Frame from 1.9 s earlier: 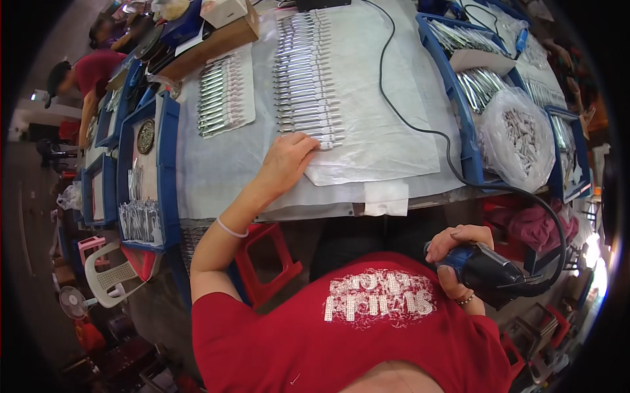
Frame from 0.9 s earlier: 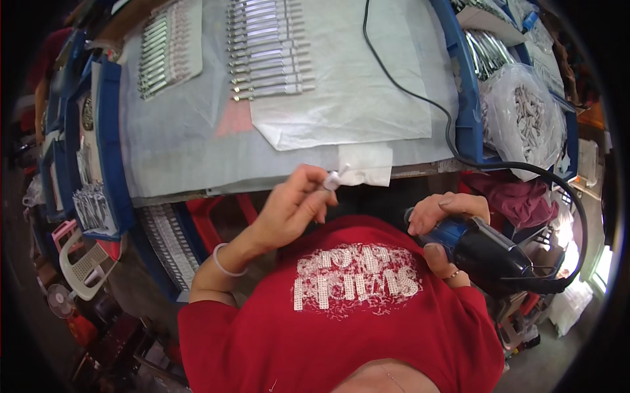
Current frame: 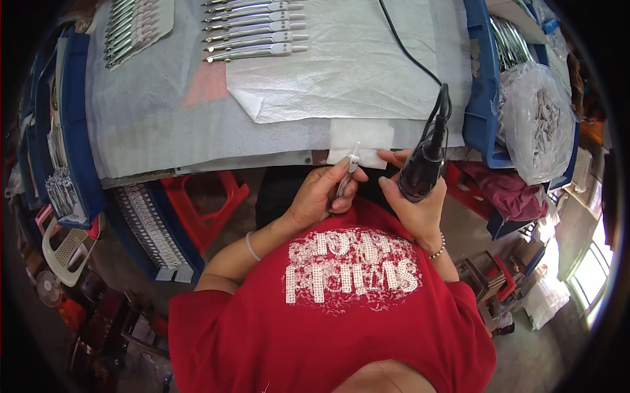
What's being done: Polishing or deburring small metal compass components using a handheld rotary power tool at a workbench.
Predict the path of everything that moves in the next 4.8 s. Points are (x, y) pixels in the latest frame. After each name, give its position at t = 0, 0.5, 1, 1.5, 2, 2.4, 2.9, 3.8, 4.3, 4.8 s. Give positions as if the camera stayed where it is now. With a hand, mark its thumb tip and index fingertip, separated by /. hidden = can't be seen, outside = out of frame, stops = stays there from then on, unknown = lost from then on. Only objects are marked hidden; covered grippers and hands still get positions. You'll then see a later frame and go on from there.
blue and black corded rotary tool: (422, 171) (423, 167) (411, 155) (465, 221) (411, 245) (397, 245) (386, 238) (400, 240) (394, 234) (394, 236)
silver drawing compass with white head: (346, 177) (349, 178) (352, 167) (358, 162) stops
left hand: (341, 160)/(363, 179) (341, 160)/(366, 180) (343, 160)/(364, 179) (355, 169)/(371, 178) (359, 173)/(371, 183) stops
right hand: (384, 182)/(396, 154) (384, 180)/(398, 151) (367, 172)/(379, 142) (424, 249)/(468, 168) (376, 289)/(420, 242) (355, 282)/(394, 238) (345, 276)/(382, 227) (364, 283)/(405, 231) (353, 275)/(392, 225) (355, 273)/(391, 223)

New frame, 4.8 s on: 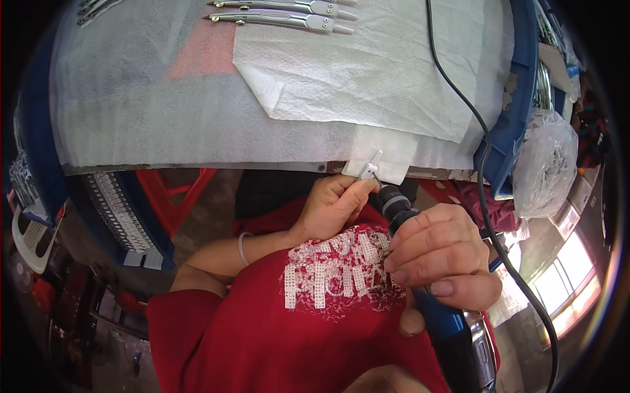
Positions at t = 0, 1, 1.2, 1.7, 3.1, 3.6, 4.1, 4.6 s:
blue and black corded rotary tool: (439, 300) (431, 295) (433, 299) (443, 301) (492, 306) (493, 285) (499, 270) (479, 281)
silver drawing compass with white head: (367, 172) (368, 173) (368, 172) (367, 172) (291, 204) hidden hidden hidden
left hand: (368, 184)/(377, 193) (367, 184)/(373, 198) (367, 185)/(371, 201) (368, 184)/(378, 194) (270, 203)/(291, 167) unknown
right hand: (392, 328)/(440, 289) (383, 330)/(432, 289) (384, 330)/(431, 289) (396, 337)/(455, 296) (440, 287)/(497, 262) (444, 268)/(495, 229) (451, 264)/(496, 209) (420, 256)/(480, 230)

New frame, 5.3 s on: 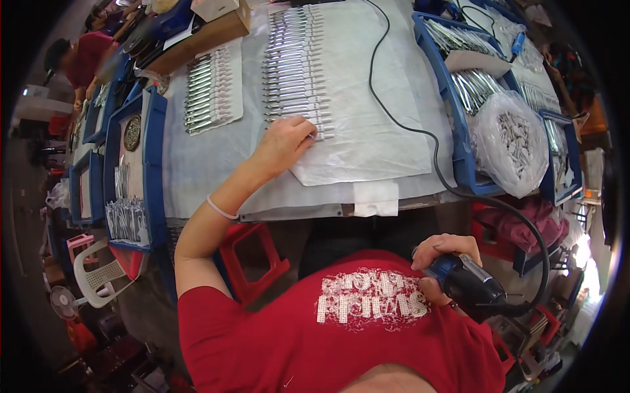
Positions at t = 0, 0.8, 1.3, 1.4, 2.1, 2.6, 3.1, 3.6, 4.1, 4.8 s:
blue and black corded rotary tool: (465, 279) (466, 266) (444, 242) (441, 240) (404, 201) (424, 224) (398, 232) (391, 233) (385, 232) (393, 232)
silver drawing compass with white head: (315, 137) (328, 192) (373, 233) (375, 231) (373, 217) (378, 216) stops
left hand: (310, 140)/(312, 134) (326, 200)/(328, 190) (369, 227)/(388, 233) (369, 222)/(389, 234) (368, 215)/(386, 228) (380, 223)/(391, 229) (380, 223)/(388, 231) (381, 225)/(391, 232) (383, 228)/(390, 239) (380, 225)/(390, 232)
right hand: (415, 284)/(438, 246) (415, 270)/(440, 231) (404, 252)/(417, 214) (400, 247)/(411, 212) (381, 220)/(386, 192) (415, 262)/(431, 205) (382, 266)/(399, 225) (370, 260)/(389, 229) (364, 262)/(384, 225) (374, 262)/(391, 226)

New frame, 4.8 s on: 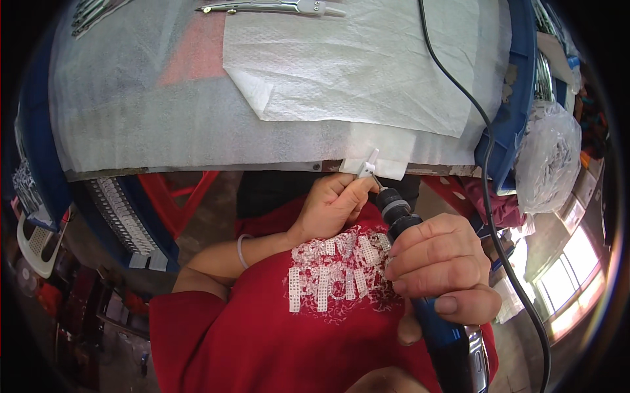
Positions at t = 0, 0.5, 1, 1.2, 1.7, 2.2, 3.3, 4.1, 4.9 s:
blue and black corded rotary tool: (435, 305) (431, 301) (434, 301) (433, 305) (425, 304) (438, 309) (462, 321) (473, 318) (458, 321)
silver drawing compass with white head: (366, 170) (367, 171) (366, 170) (366, 169) (366, 170) (367, 168) (370, 163) (86, 16) (108, 9)
left hand: (367, 181)/(377, 193) (367, 181)/(377, 192) (368, 181)/(377, 193) (367, 180)/(377, 192) (366, 181)/(374, 194) (368, 179)/(376, 193) (367, 174)/(378, 188) (83, 25)/(85, 9) outside
right hand: (392, 337)/(439, 302) (383, 328)/(429, 291) (390, 335)/(439, 294) (387, 334)/(435, 301) (383, 335)/(425, 297) (389, 340)/(443, 304) (423, 342)/(484, 296) (426, 300)/(484, 285) (404, 308)/(462, 278)

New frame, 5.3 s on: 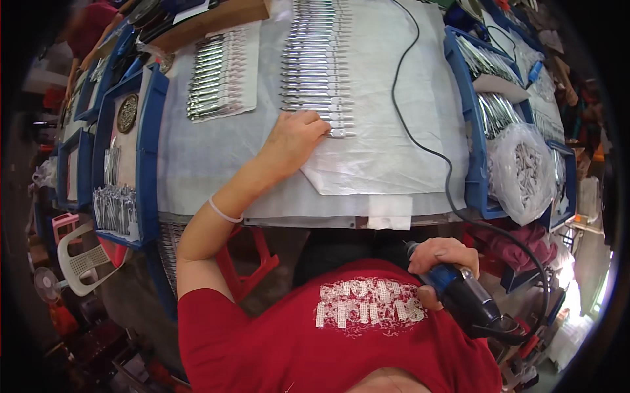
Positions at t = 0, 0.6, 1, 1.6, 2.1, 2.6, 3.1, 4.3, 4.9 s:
blue and black corded rotary tool: (459, 292) (463, 300) (459, 299) (471, 271) (446, 243) (421, 222) (423, 225) (454, 259) (425, 265)
silver drawing compass with white head: (330, 133) (332, 137) (334, 151) (377, 245) (380, 241) (383, 236) (382, 240) (387, 232) (388, 232)
left hand: (321, 137)/(326, 130) (325, 143)/(326, 133) (329, 156)/(329, 145) (377, 246)/(387, 248) (376, 226)/(393, 244) (378, 228)/(394, 244) (376, 228)/(394, 243) (391, 239)/(400, 244) (390, 238)/(398, 246)
right hand: (416, 292)/(443, 253) (417, 296)/(443, 262) (413, 294)/(440, 260) (431, 277)/(450, 239) (405, 249)/(418, 220) (394, 238)/(402, 215) (397, 242)/(403, 216) (440, 293)/(468, 243) (404, 296)/(428, 260)

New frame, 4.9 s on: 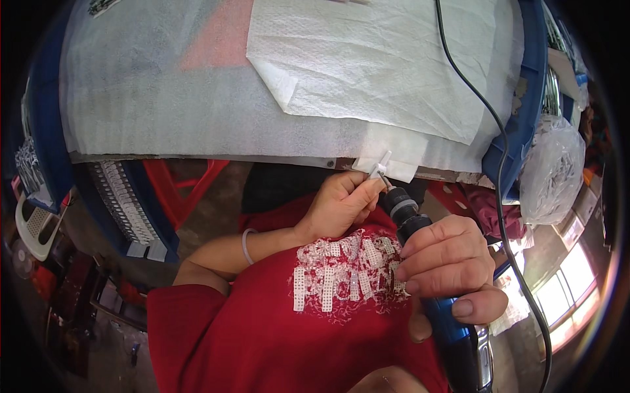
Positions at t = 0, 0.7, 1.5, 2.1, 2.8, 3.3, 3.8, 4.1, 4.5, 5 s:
blue and black corded rotary tool: (445, 303) (435, 302) (449, 302) (439, 299) (441, 297) (444, 298) (442, 303) (452, 300) (445, 297) (459, 329)
left hand: (377, 181)/(385, 193) (376, 186)/(386, 193) (378, 183)/(387, 195) (377, 183)/(386, 195) (377, 182)/(384, 195) (379, 181)/(375, 204) (377, 180)/(373, 203) (378, 182)/(385, 194) stops
right hand: (400, 335)/(455, 306) (386, 331)/(432, 293) (402, 335)/(457, 302) (396, 332)/(446, 295) (394, 329)/(448, 294) (401, 334)/(450, 296) (394, 334)/(452, 296) (406, 330)/(463, 294) (404, 331)/(452, 293) (424, 372)/(485, 354)

